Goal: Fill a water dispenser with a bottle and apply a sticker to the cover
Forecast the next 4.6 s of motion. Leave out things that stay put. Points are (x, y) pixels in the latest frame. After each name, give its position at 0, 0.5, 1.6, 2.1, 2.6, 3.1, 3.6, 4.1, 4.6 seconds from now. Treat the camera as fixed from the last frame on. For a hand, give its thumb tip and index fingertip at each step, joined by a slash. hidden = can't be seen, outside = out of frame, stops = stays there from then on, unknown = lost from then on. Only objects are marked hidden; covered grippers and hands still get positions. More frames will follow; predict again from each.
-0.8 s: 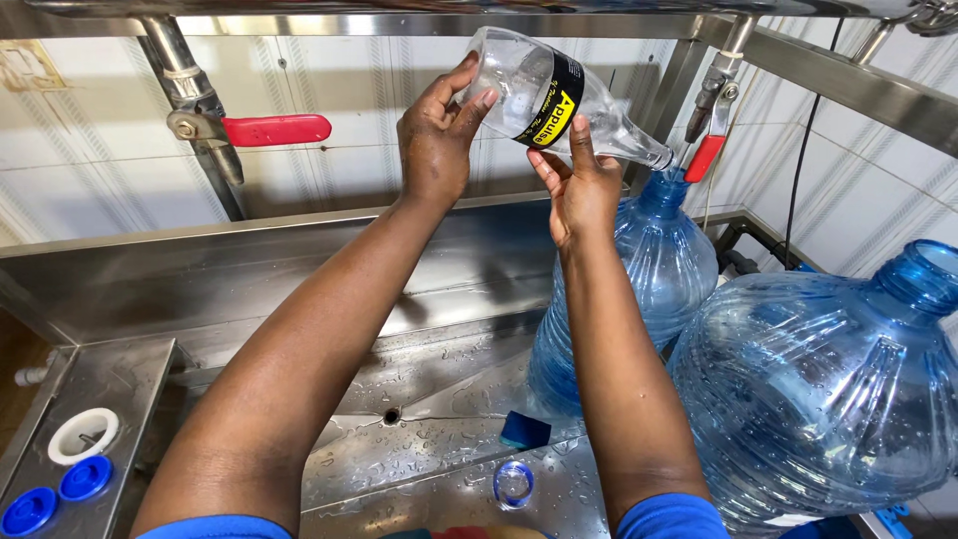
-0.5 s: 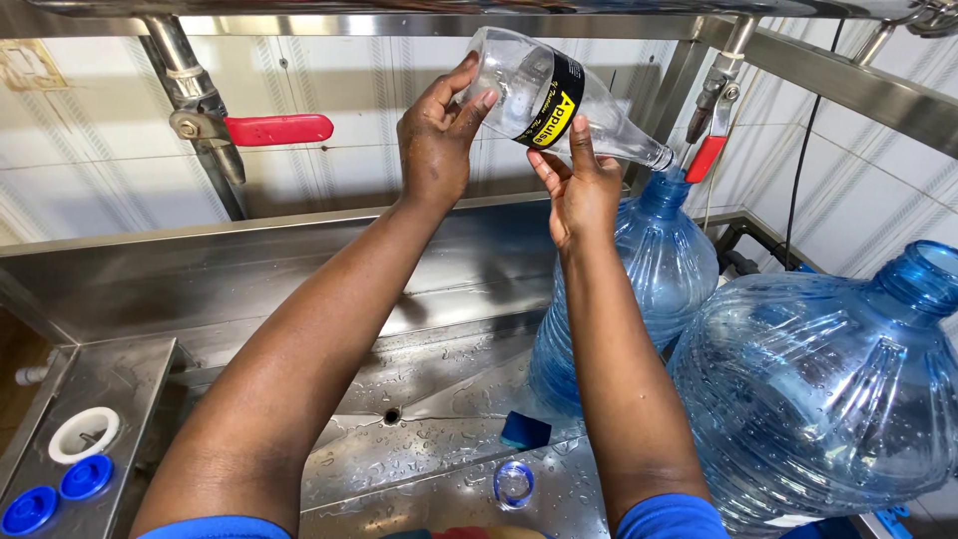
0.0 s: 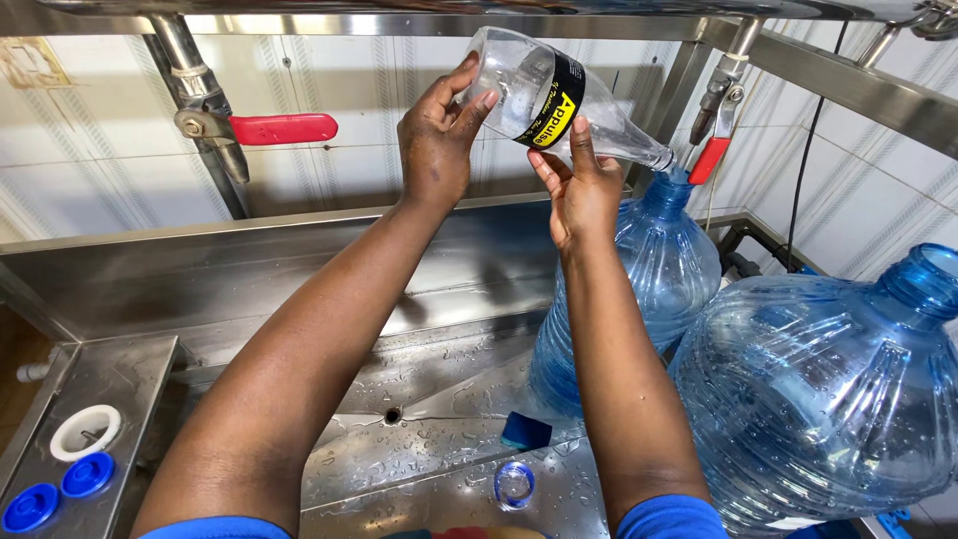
clear glass bottle with black and yellow label: (557, 102) (560, 102) (382, 328) (331, 418) (351, 423) (351, 416) (348, 416) (333, 412) (333, 412)
red tap lever: (281, 129) (281, 129) (281, 129) (281, 129) (136, 78) hidden hidden hidden hidden
left hand: (493, 93)/(480, 63) (495, 91)/(485, 58) (388, 373)/(364, 352) (361, 437)/(336, 391) (365, 444)/(348, 392) (364, 439)/(345, 391) (360, 448)/(334, 389) (288, 501)/(255, 451) (288, 507)/(286, 468)
right hand: (583, 121)/(570, 123) (582, 124)/(569, 127) (376, 360)/(404, 314) (330, 322)/(329, 337) (124, 111)/(134, 117) (357, 391)/(379, 361) outside (401, 511)/(414, 475) (496, 486)/(511, 470)

